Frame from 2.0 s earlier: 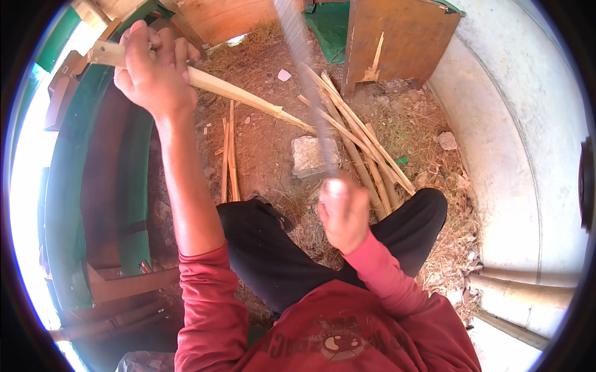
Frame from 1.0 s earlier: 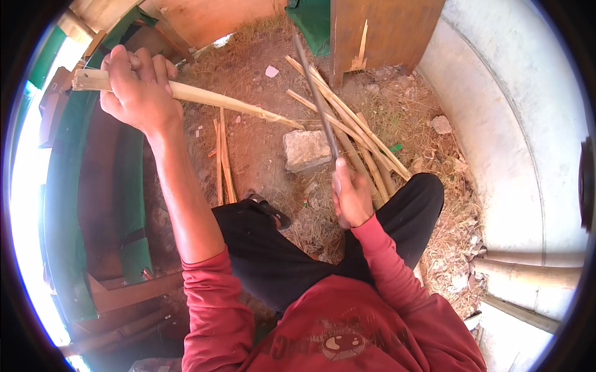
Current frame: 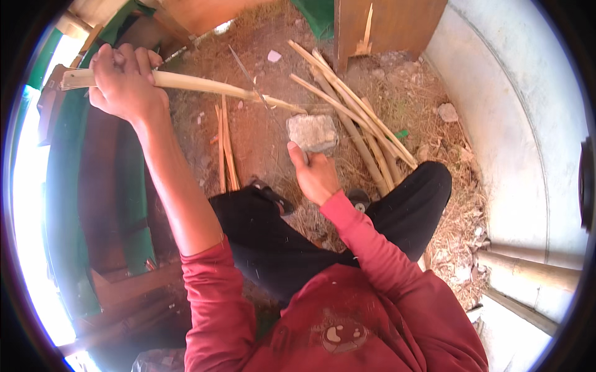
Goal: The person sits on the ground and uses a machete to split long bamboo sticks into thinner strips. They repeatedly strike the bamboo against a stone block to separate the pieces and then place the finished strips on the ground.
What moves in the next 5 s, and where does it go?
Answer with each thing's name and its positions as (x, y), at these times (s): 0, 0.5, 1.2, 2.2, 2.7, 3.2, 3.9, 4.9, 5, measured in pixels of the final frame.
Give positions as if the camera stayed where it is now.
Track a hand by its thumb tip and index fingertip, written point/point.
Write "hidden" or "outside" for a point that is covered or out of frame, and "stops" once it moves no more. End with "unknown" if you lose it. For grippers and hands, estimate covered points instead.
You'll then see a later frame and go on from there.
machete: (266, 105) (321, 155) (280, 127) (283, 96) (307, 107) (276, 106) (329, 91) (428, 13) (421, 12)
tapered bamboo strip: (196, 84) (191, 96) (171, 99) (170, 106) (183, 95) (191, 88) (180, 111) (391, 21) (384, 23)
left hand: (110, 55)/(121, 68) (105, 67)/(116, 80) (102, 74)/(116, 91) (95, 87)/(113, 97) (97, 80)/(116, 85) (97, 68)/(111, 69) (56, 172)/(68, 169) (294, 110)/(281, 97) (304, 105)/(294, 91)
right hand: (290, 156)/(303, 182) (330, 174)/(333, 193) (299, 172)/(307, 187) (295, 181)/(299, 190) (313, 178)/(309, 199) (295, 173)/(297, 183) (306, 163)/(308, 173) (360, 66)/(368, 59) (356, 68)/(364, 61)

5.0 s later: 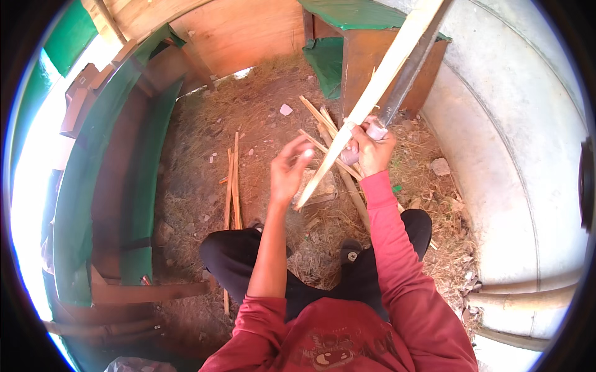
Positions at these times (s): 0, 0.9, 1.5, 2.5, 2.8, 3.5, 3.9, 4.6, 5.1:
machete: (408, 74) (346, 77) (313, 78) (267, 182) (264, 153) (262, 172) (255, 172) (258, 148) (292, 173)
tapered bamboo strip: (377, 86) (326, 86) (208, 93) (169, 131) (178, 132) (174, 137) (169, 142) (161, 152) (173, 153)
left hand: (308, 154)/(301, 141) (322, 167)/(314, 157) (187, 39)/(192, 40) (179, 118)/(188, 135) (192, 117)/(198, 133) (185, 123)/(188, 139) (181, 129)/(185, 144) (171, 137)/(175, 150) (136, 124)/(141, 139)
right hand: (352, 126)/(359, 119) (322, 147)/(329, 142) (304, 139)/(306, 133) (292, 215)/(294, 230) (286, 194)/(286, 214) (280, 199)/(285, 215) (272, 199)/(280, 212) (273, 201)/(276, 212) (307, 205)/(308, 225)

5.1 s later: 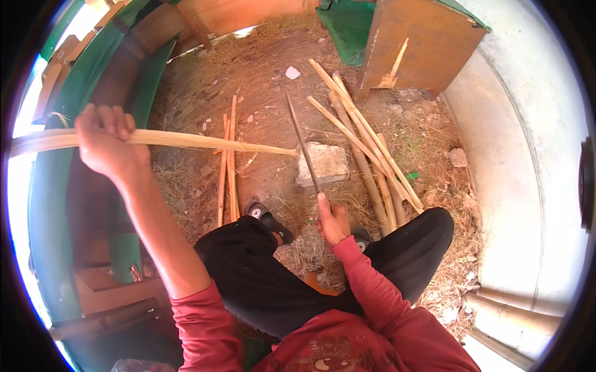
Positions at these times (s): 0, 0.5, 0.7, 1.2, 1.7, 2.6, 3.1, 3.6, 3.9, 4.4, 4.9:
machete: (305, 153) (345, 170) (336, 149) (324, 174) (323, 187) (342, 182) (328, 180) (339, 136) (333, 178) (331, 190) (327, 186)
tapered bamboo strip: (144, 137) (204, 92) (212, 92) (203, 92) (209, 99) (226, 88) (221, 98) (212, 98) (216, 85) (225, 88) (226, 83)
left hand: (92, 102)/(98, 123) (154, 24)/(160, 55) (156, 18)/(168, 45) (153, 27)/(155, 57) (150, 29)/(162, 39) (178, 13)/(184, 30) (156, 22)/(163, 25) (131, 32)/(139, 30) (164, 17)/(172, 29) (163, 13)/(174, 26) (178, 6)/(169, 22)
right hand: (322, 196)/(320, 217) (352, 212)/(348, 233) (348, 218)/(340, 233) (334, 204)/(342, 216) (337, 203)/(341, 215) (350, 202)/(349, 220) (339, 199)/(341, 219) (340, 194)/(331, 204) (344, 202)/(345, 217) (337, 209)/(340, 225) (331, 210)/(335, 225)

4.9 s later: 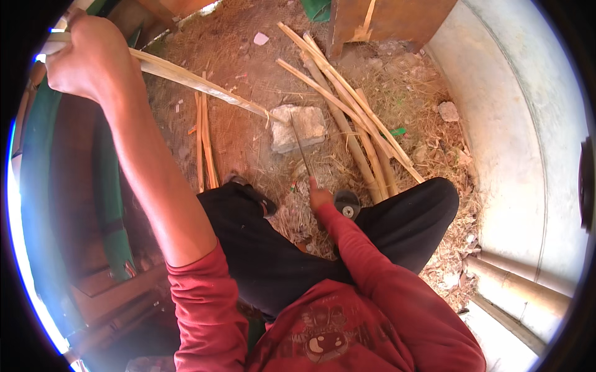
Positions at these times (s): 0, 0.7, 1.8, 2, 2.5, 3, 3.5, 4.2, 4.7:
machete: (303, 151) (297, 149) (290, 128) (296, 153) (294, 147) (292, 150) (452, 125) (399, 106) (356, 103)
tapered bamboo strip: (152, 63) (153, 67) (156, 57) (147, 65) (153, 57) (148, 63) (282, 38) (339, 79) (339, 79)
long bamboo strip: (207, 139) (207, 139) (207, 139) (207, 139) (207, 139) (207, 139) (207, 139) (207, 139) (206, 163)
left hand: (90, 12)/(87, 28) (93, 13)/(92, 17) (93, 22)/(103, 6) (95, 22)/(97, 15) (100, 9)/(100, 12) unknown
right hand: (309, 175)/(317, 191) (306, 172)/(311, 192) (302, 168)/(302, 186) (305, 175)/(308, 194) (306, 172)/(309, 192) (308, 175)/(314, 192) (434, 165)/(404, 171) (394, 155)/(370, 171) (369, 151)/(353, 169)

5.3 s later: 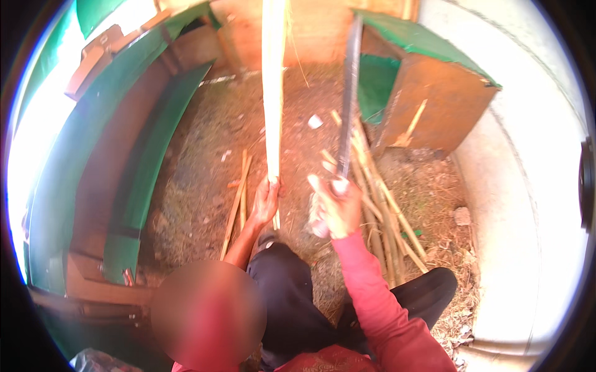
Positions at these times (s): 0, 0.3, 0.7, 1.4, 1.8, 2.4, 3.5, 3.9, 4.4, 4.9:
machete: (348, 107) (383, 80) (366, 125) (387, 200) (374, 213) (384, 207) (397, 221) (355, 238) (399, 197) (450, 177)
long bamboo strip: (273, 93) (374, 57) (356, 77) (274, 144) (269, 178) (279, 171) (356, 197) (356, 197) (356, 197) hidden
bamboo strip with a knot: (235, 206) (235, 206) (235, 206) (235, 206) (235, 206) (235, 206) (233, 226) (221, 211) (215, 126) (429, 203)
left hand: (274, 179)/(280, 187) (322, 203)/(323, 187) (326, 46)/(314, 19) unknown
right hand: (314, 179)/(323, 171) (347, 129)/(347, 140) (334, 210)/(339, 219) (373, 262)/(374, 260) (375, 272)/(376, 267) (369, 271)/(379, 268) (386, 259)/(391, 260) (355, 264)/(363, 271) (383, 224)/(379, 233) (416, 185)/(395, 194)

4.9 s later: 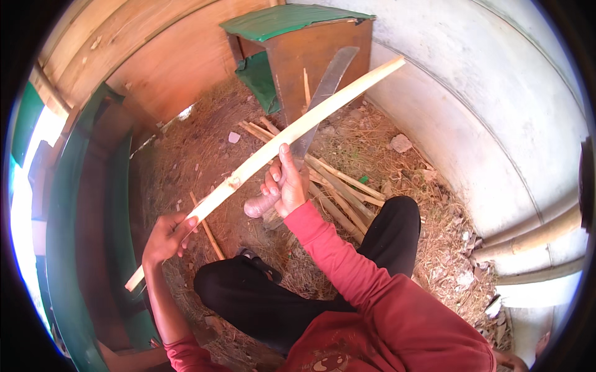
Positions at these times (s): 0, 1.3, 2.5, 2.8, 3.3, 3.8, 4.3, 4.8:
machete: (310, 121) (306, 221) (272, 165) (246, 188) (235, 197) (250, 202) (268, 183) (297, 181)
bamboo strip with a knot: (265, 153) (105, 235) (168, 214) (173, 213) (157, 206) (172, 218) (177, 199) (175, 204)
left hand: (194, 219)/(192, 235) (61, 147)/(84, 138) (93, 87)/(118, 106) (99, 98)/(125, 107) (96, 78)/(119, 93) (97, 101)/(119, 103) (104, 83)/(122, 84) (90, 102)/(109, 116)
right hand: (281, 145)/(274, 161) (310, 236)/(311, 247) (280, 229)/(284, 244) (276, 222)/(290, 236) (276, 234)/(290, 246) (280, 238)/(293, 244) (288, 239)/(292, 243) (319, 224)/(311, 244)

